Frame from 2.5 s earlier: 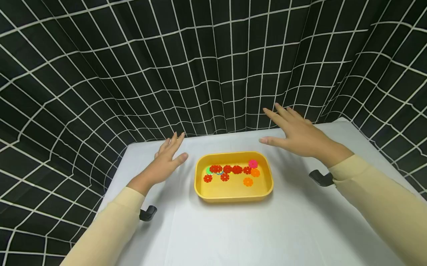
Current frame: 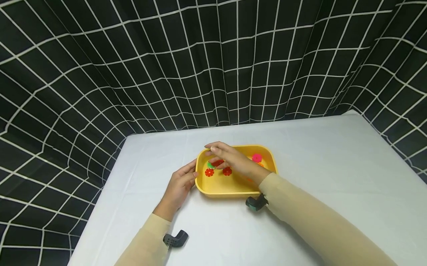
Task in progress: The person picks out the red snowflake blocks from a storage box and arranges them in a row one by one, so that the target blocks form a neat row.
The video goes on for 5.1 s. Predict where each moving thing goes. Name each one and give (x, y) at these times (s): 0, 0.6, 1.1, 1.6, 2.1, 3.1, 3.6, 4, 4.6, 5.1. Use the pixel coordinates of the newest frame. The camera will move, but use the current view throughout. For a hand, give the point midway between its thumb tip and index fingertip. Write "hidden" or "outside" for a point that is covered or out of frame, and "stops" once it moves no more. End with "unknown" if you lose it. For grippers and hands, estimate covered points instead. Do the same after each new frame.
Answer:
red snowflake block: (209, 172) (209, 172) (209, 172) (212, 175) (212, 173) (210, 172) (209, 165) (214, 155) (227, 149) (249, 139)
right hand: (212, 148) (207, 168) (213, 173) (214, 176) (216, 172) (215, 169) (215, 162) (220, 151) (234, 147) (256, 138)

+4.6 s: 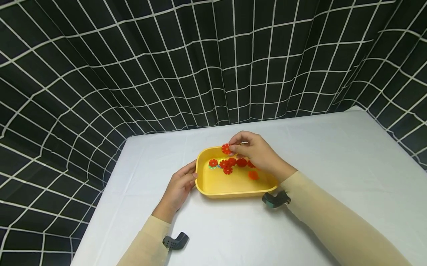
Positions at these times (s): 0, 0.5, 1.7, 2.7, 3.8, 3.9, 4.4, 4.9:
red snowflake block: (226, 149) (249, 138) (283, 154) (284, 161) stops
right hand: (234, 146) (256, 137) (286, 150) (287, 160) (297, 138) (296, 138) (294, 134) (291, 133)

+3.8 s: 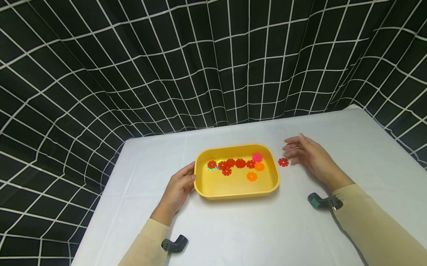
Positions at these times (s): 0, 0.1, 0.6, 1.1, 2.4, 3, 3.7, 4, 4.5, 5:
right hand: (295, 138) (295, 138) (292, 134) (288, 133) (236, 136) (218, 143) (219, 160) (221, 166) (223, 170) (223, 166)

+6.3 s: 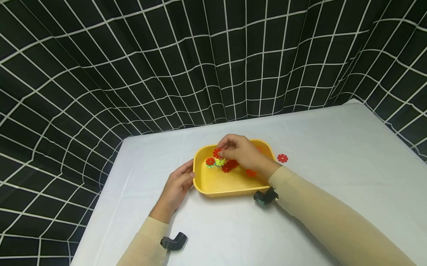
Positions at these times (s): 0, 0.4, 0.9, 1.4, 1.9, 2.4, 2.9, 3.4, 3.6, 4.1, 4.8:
red snowflake block: (218, 153) (219, 150) (224, 149) (235, 150) (250, 146) (269, 143) (288, 145) (294, 151) (293, 154) stops
right hand: (222, 152) (224, 148) (229, 148) (240, 149) (256, 144) (274, 142) (292, 142) (297, 147) (296, 150) stops

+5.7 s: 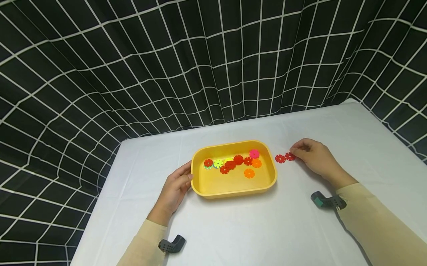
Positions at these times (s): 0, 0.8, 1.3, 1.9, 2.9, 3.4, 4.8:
right hand: (296, 149) (298, 140) (295, 132) (278, 135) (234, 138) (226, 144) (231, 166)

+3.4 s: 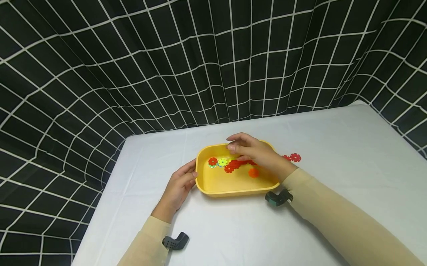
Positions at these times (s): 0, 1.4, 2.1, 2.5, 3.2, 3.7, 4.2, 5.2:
red snowflake block: (234, 165) (234, 165) (233, 167) (232, 163) (231, 155) (230, 153) (235, 152) (255, 147)
right hand: (232, 143) (236, 165) (235, 166) (234, 165) (235, 155) (235, 152) (239, 150) (260, 146)

